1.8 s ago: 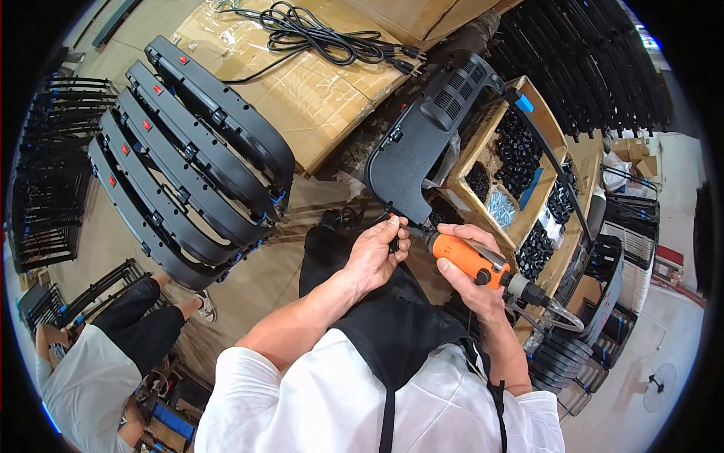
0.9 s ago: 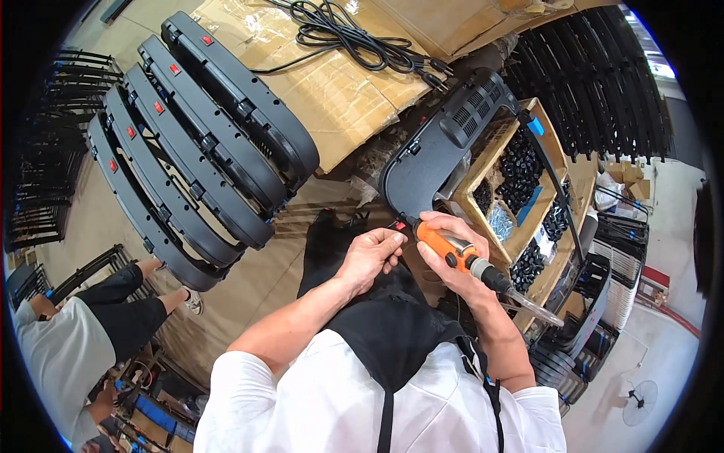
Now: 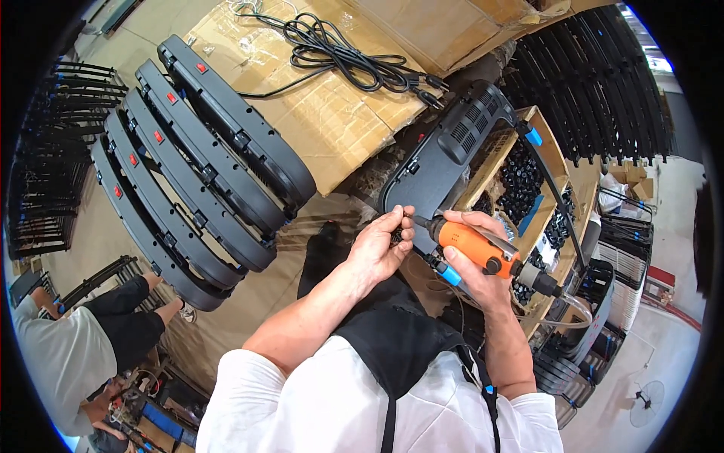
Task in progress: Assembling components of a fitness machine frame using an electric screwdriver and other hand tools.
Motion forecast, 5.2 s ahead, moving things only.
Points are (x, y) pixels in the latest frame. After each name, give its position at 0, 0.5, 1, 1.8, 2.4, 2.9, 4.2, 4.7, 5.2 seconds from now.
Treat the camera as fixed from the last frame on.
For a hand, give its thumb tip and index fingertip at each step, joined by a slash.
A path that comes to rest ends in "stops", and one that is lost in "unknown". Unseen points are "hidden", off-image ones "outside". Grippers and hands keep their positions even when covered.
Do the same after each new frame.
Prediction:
orange powered screwdriver: (475, 249) (462, 205) (449, 197) (557, 203) (578, 145) (557, 125) (568, 123) (566, 117) (559, 104)
handful of small black screws: (397, 237) (406, 234) (432, 217) (471, 192) (520, 167) (504, 168) (504, 131) (503, 127) (509, 126)
left hand: (397, 205)/(409, 212) (411, 208)/(423, 213) (400, 213)/(410, 218) (474, 165)/(484, 173) (517, 147)/(525, 155) (507, 151)/(512, 157) (498, 111)/(505, 115) stops
right hand: (447, 252)/(464, 217) (435, 208)/(446, 175) (420, 203)/(424, 179) (535, 206)/(549, 177) (565, 139)/(569, 126) (544, 123)/(546, 108) (554, 120)/(556, 103) (552, 116)/(554, 98) (545, 100)/(547, 86)

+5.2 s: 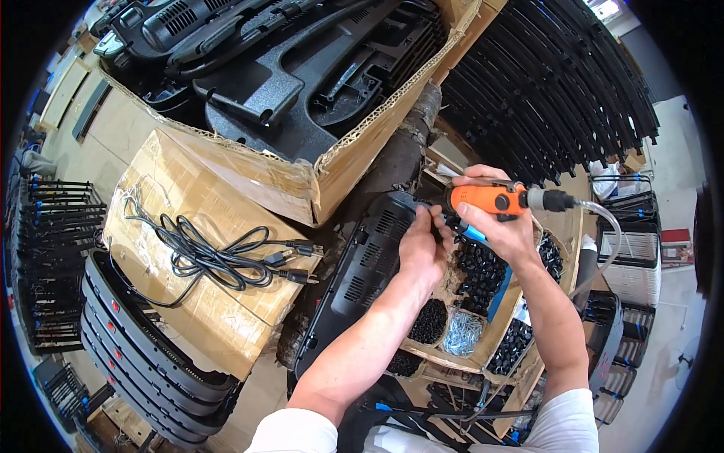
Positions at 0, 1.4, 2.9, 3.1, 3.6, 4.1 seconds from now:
orange powered screwdriver: (486, 200) (469, 219) (411, 188) (504, 291) outside (433, 367)
black frame with vented console housing: (358, 277) (358, 277) (358, 277) (358, 277) (358, 277) (348, 299)
handful of small black screws: (436, 232) (402, 246) (386, 339) (383, 347) hidden hidden
left hand: (419, 208)/(434, 212) (389, 222)/(400, 223) (375, 319)/(387, 320) (389, 330)/(397, 334) (418, 350)/(412, 344) (417, 395)/(393, 387)
right hand: (462, 209)/(468, 172) (442, 235)/(445, 189) (383, 214)/(390, 186) (468, 314)/(487, 272) outside (438, 365)/(434, 361)

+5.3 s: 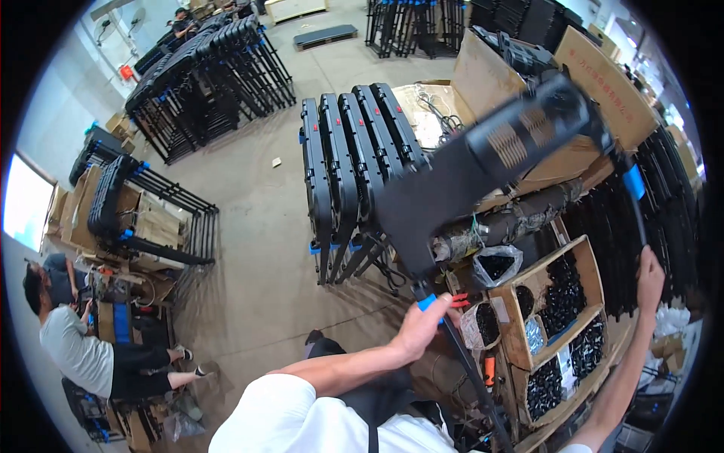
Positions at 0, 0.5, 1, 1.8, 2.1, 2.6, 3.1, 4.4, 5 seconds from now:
black frame with vented console housing: (481, 159) (307, 55) (329, 214) (299, 173) hidden hidden hidden hidden hidden
bare black tube frame with blue clips: hidden hidden hidden hidden outside outside outside (594, 325) (565, 305)
left hand: (448, 298)/(452, 309) (225, 147)/(242, 145) (280, 163)/(282, 158) (281, 262)/(282, 265) (326, 301)/(323, 303) outside/(429, 452) outside (457, 221)/(448, 212) (452, 208)/(445, 195)
right hand: (646, 249)/(640, 264) (514, 287)/(518, 279) (307, 297)/(312, 289) (345, 376)/(345, 380) outside outside outside outside (489, 415)/(492, 422)

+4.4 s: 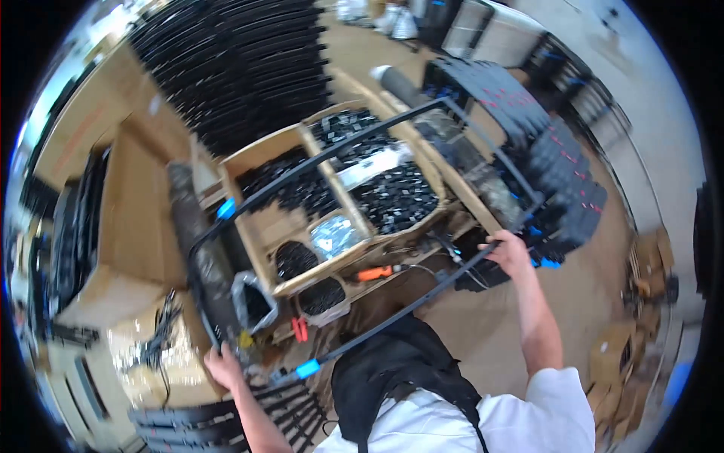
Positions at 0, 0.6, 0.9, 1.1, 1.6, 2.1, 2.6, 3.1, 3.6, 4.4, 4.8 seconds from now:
bare black tube frame with blue clips: (322, 156) (311, 163) (350, 152) (332, 165) stops
black pneumatic drill: (436, 240) (438, 239) (482, 278) (512, 270) (556, 216) (556, 216) (551, 218) (558, 194) (465, 82) (460, 89) (463, 89)
left hand: (227, 342)/(221, 346) (216, 343)/(207, 347) (258, 276)/(249, 273) (408, 216)/(404, 210) (561, 201)/(558, 210) (558, 206)/(556, 211) (555, 208)/(553, 213) (562, 181)/(560, 187) (467, 71)/(469, 79) (459, 78)/(462, 83) (461, 77)/(464, 83)
right hand: (500, 235)/(496, 235) (436, 246)/(445, 238) (479, 285)/(483, 277) (511, 283)/(512, 282) (550, 225)/(552, 233) (548, 225)/(549, 233) (544, 233)/(546, 242) (546, 204)/(549, 213) (465, 96)/(468, 103) (458, 103)/(466, 112) (462, 104)/(465, 108)

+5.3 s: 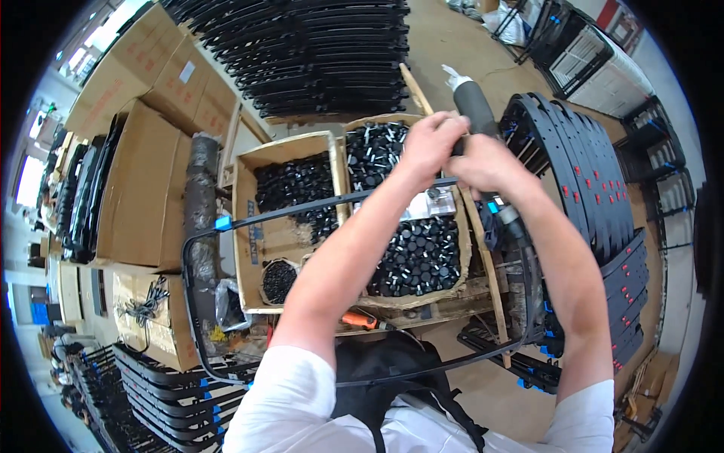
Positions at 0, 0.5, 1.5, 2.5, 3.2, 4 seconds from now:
black pneumatic drill: (459, 147) (348, 168) (347, 173) (391, 407) (387, 401) (287, 341)
left hand: (460, 122)/(463, 126) (344, 142)/(353, 149) (343, 148)/(354, 152) (399, 404)/(404, 397) (392, 400)/(397, 393) (267, 318)/(282, 320)
right hand: (450, 169)/(461, 181) (348, 188)/(364, 196) (349, 195)/(362, 194) (387, 421)/(410, 422) (387, 416)/(400, 408) (297, 367)/(292, 334)

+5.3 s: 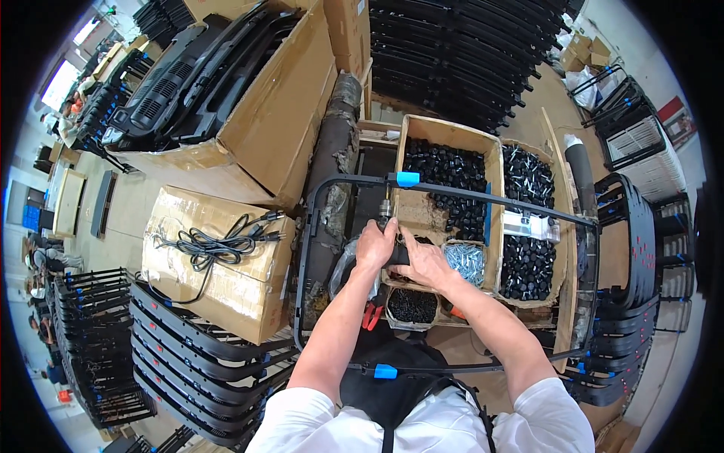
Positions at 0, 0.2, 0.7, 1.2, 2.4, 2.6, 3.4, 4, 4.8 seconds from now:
black pneumatic drill: (393, 246) (391, 244) (391, 247) (392, 258) (408, 246) (408, 244) (416, 238) (409, 351) (370, 393)
left hand: (395, 219)/(377, 229) (393, 216)/(375, 226) (399, 224)/(371, 228) (400, 237)/(375, 237) (415, 228)/(390, 226) (414, 225)/(387, 224) (419, 229)/(395, 222) (415, 345)/(401, 333) (372, 384)/(367, 383)
right hand: (396, 271)/(406, 227) (394, 268)/(404, 227) (396, 269)/(398, 246) (399, 281)/(403, 253) (415, 270)/(423, 235) (415, 267)/(419, 235) (422, 266)/(422, 239) (415, 378)/(417, 356) (376, 414)/(380, 391)

